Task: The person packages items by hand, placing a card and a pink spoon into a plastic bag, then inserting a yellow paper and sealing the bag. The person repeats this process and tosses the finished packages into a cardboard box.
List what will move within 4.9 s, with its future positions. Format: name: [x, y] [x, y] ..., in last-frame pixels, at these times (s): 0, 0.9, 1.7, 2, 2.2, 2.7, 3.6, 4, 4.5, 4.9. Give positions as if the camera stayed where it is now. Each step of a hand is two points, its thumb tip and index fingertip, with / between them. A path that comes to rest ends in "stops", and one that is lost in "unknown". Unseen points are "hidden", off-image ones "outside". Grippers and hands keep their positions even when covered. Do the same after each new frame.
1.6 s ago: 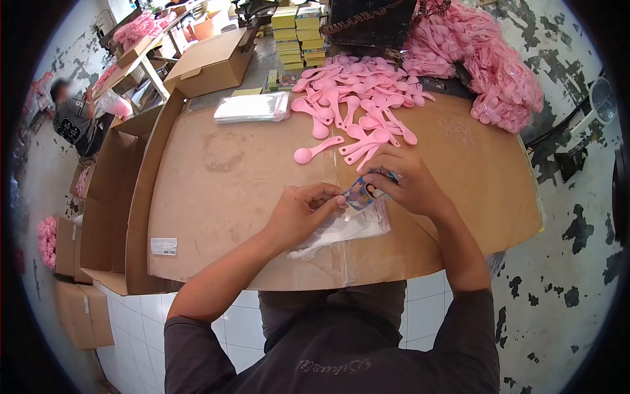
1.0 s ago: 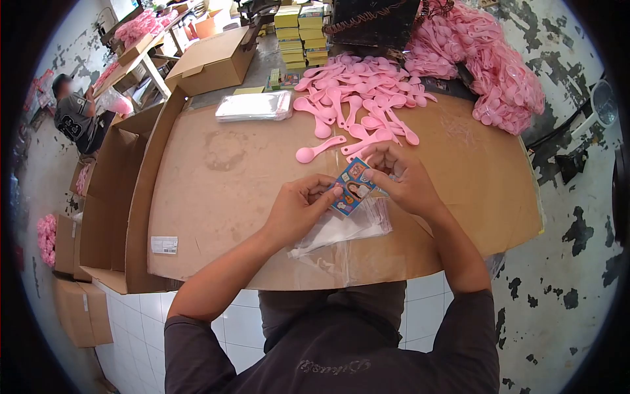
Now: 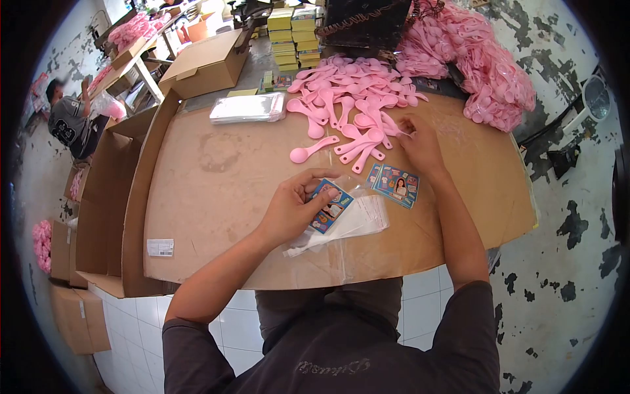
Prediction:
blue picture card with yellow back: [329, 206] [330, 209] [323, 214] [323, 218] [316, 227] [304, 238] [327, 219] [336, 212] [330, 218] [328, 197]
clear plastic bag: [323, 214] [323, 216] [318, 220] [318, 223] [315, 225] [300, 238] [332, 184] [332, 204] [329, 213] [326, 192]
pink plastic spoon: [396, 127] [358, 167] [346, 180] [345, 190] [335, 197] [298, 241] [333, 179] hidden hidden hidden
left hand: [335, 193]/[339, 176] [339, 198]/[338, 180] [336, 195]/[338, 183] [336, 195]/[338, 190] [330, 188]/[331, 185] [313, 187]/[341, 164] [333, 189]/[330, 148] [330, 181]/[332, 157] [334, 191]/[331, 170] [308, 161]/[317, 153]
right hand: [402, 133]/[399, 121] [361, 171]/[368, 129] [357, 169]/[365, 148] [353, 178]/[362, 158] [347, 187]/[354, 168] [327, 207]/[316, 187] [341, 169]/[338, 154] [356, 145]/[354, 131] [339, 169]/[342, 162] [452, 129]/[448, 120]

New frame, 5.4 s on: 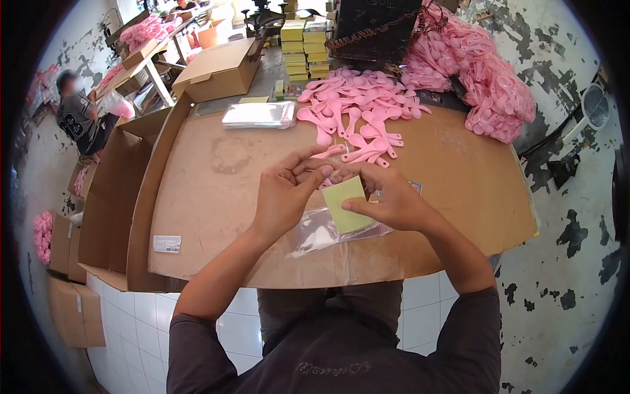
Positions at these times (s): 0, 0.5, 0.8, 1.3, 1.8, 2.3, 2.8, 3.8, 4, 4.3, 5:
blue picture card with yellow back: [346, 205] [346, 201] [346, 203] [345, 208] [346, 200] [345, 200] [344, 193] [138, 174] stops
clear plastic bag: [345, 201] [345, 198] [346, 201] [345, 208] [346, 201] [344, 203] [342, 198] [138, 174] stops
pink plastic spoon: [336, 183] [331, 181] [335, 199] [343, 229] [345, 222] [342, 225] [341, 223] hidden hidden hidden hidden
blue picture card with yellow back: [414, 187] [414, 187] [414, 187] [414, 187] hidden hidden hidden [400, 187] [401, 185] [395, 180] [363, 191]
clear plastic bag: hidden hidden hidden hidden hidden hidden hidden [334, 225] [335, 220] [328, 212] [316, 217]
left hand: [328, 170]/[325, 147] [315, 159]/[311, 133] [329, 178]/[332, 172] [328, 177]/[328, 163] [332, 180]/[335, 172] [324, 178]/[331, 172] [326, 177]/[331, 166] [329, 208]/[329, 190] [335, 209]/[334, 197] [333, 196]/[331, 186] [336, 195]/[336, 175]
right hand: [351, 204]/[339, 177] [352, 192]/[344, 171] [354, 188]/[348, 170] [353, 187]/[348, 175] [361, 177]/[355, 169] [368, 176]/[359, 173] [363, 185]/[353, 161] [402, 183]/[404, 169] [402, 176]/[403, 167] [399, 176]/[397, 166] [362, 186]/[357, 173]

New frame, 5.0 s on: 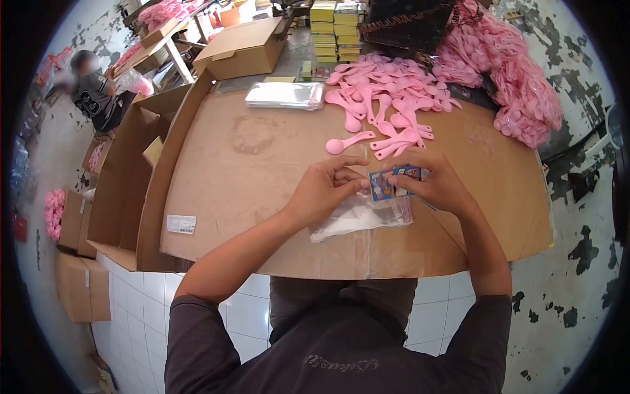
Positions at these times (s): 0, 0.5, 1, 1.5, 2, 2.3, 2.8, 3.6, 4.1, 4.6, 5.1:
blue picture card with yellow back: [395, 183] [368, 184] [354, 196] [357, 197] [360, 204] [365, 207] [358, 220] [410, 207] [383, 223] [383, 214] [371, 222]
clear plastic bag: [343, 207] [343, 204] [349, 202] [350, 203] [354, 208] [358, 210] [359, 214] [409, 205] [385, 206] [384, 201] [377, 210]
pink plastic spoon: [393, 140] [393, 140] [393, 140] [397, 147] [414, 156] [400, 165] [385, 177] [408, 199] [392, 181] hidden hidden
left hand: [365, 185]/[366, 163] [365, 179]/[364, 156] [363, 183]/[364, 163] [365, 183]/[366, 167] [370, 192]/[373, 172] [375, 196]/[379, 180] [372, 191]/[376, 180] [365, 185]/[374, 157] [388, 179]/[396, 149] [393, 174]/[391, 144] [391, 182]/[398, 146]
right hand: [394, 178]/[389, 164] [389, 176]/[386, 162] [395, 158]/[388, 149] [412, 149]/[403, 135] [416, 148]/[414, 132] [403, 156]/[413, 126] [400, 159]/[403, 143] [420, 156]/[414, 146] [406, 153]/[399, 139] [408, 153]/[411, 140] [428, 158]/[434, 145]

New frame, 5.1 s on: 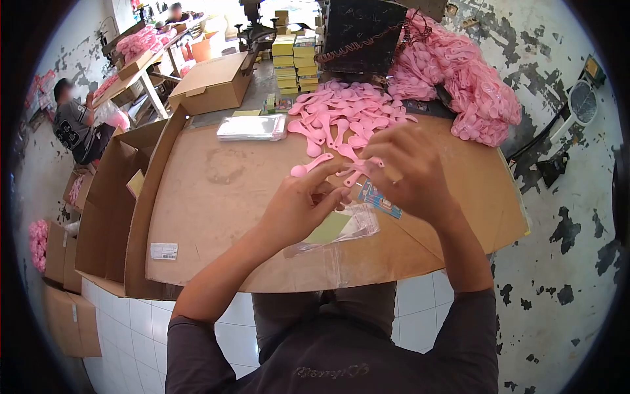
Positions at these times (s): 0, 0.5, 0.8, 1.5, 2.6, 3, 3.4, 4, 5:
blue picture card with yellow back: [327, 229] [329, 222] [319, 204] [329, 209] [337, 216] [338, 215] [332, 212] hidden hidden
clear plastic bag: [331, 219] [331, 215] [319, 198] [328, 201] [336, 212] [337, 212] [330, 209] [137, 157] hidden
pink plastic spoon: hidden hidden hidden [322, 183] [327, 191] [325, 191] [319, 189] [141, 161] hidden
left hand: [344, 194]/[347, 162] [336, 197]/[343, 168] [319, 172]/[322, 154] [317, 177]/[323, 169] [322, 189]/[329, 182] [323, 190]/[330, 181] [321, 193]/[322, 177] [157, 173]/[138, 156] [135, 186]/[136, 197]
right hand: [371, 169]/[373, 157] [367, 162]/[372, 154] [441, 138]/[437, 131] [342, 187]/[336, 174] [352, 185]/[345, 181] [350, 183]/[344, 177] [345, 202]/[336, 175] [352, 196]/[344, 179] [387, 200]/[388, 180]

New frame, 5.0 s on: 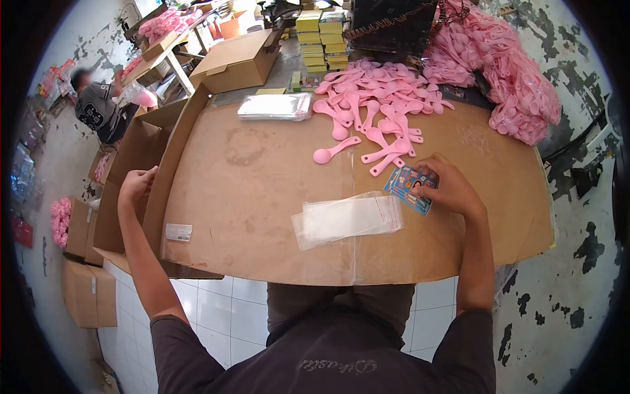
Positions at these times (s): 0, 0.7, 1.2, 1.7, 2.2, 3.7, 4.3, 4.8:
blue picture card with yellow back: hidden [153, 166] [114, 152] hidden hidden hidden hidden hidden
clear plastic bag: hidden [153, 166] [116, 151] hidden hidden hidden hidden hidden
blue picture card with yellow back: [414, 187] [412, 188] [413, 187] [413, 188] [414, 183] [380, 152] [376, 175] [363, 189]
clear plastic bag: [349, 218] [349, 218] [349, 218] [349, 218] [343, 215] [333, 205] [324, 201] [329, 215]
left hand: [152, 167]/[154, 177] [139, 160]/[144, 162] [94, 152]/[94, 147] [137, 150]/[128, 140] [344, 203]/[340, 192] [333, 178]/[338, 178] [325, 170]/[326, 156] [342, 191]/[341, 163]
right hand: [416, 194]/[418, 171] [415, 195]/[417, 171] [415, 194]/[417, 171] [420, 192]/[423, 172] [424, 184]/[424, 169] [394, 149]/[390, 136] [383, 169]/[379, 158] [373, 178]/[366, 166]

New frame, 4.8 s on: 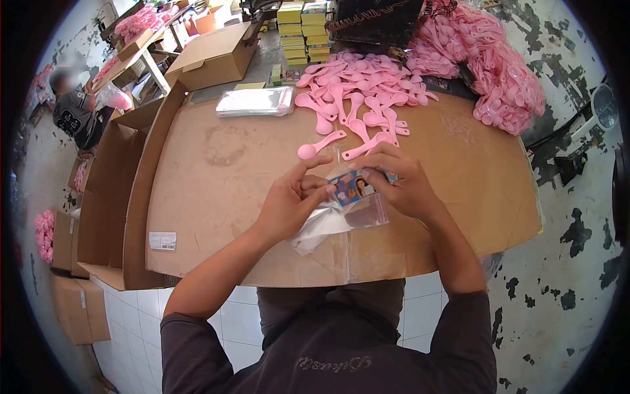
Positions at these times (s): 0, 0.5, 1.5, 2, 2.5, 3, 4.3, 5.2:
blue picture card with yellow back: [354, 186] [332, 198] [327, 202] [334, 206] [329, 220] [315, 237] [346, 237] [343, 212]
clear plastic bag: [319, 215] [320, 217] [323, 211] [326, 218] [325, 225] [318, 229] [347, 221] [342, 202]
pink plastic spoon: [369, 146] [369, 146] [370, 153] [361, 155] [355, 164] [321, 221] [345, 206] [329, 187]
left hand: [332, 189]/[330, 160] [330, 191]/[330, 161] [331, 187]/[336, 176] [336, 193]/[343, 186] [335, 192]/[343, 184] [331, 188]/[340, 177] [346, 191]/[348, 156] [331, 168]/[338, 151]
right hand: [365, 175]/[357, 163] [351, 188]/[349, 178] [376, 159]/[363, 153] [374, 142]/[375, 113] [368, 153]/[371, 123] [366, 174]/[349, 173] [358, 177]/[356, 160] [412, 160]/[406, 139]

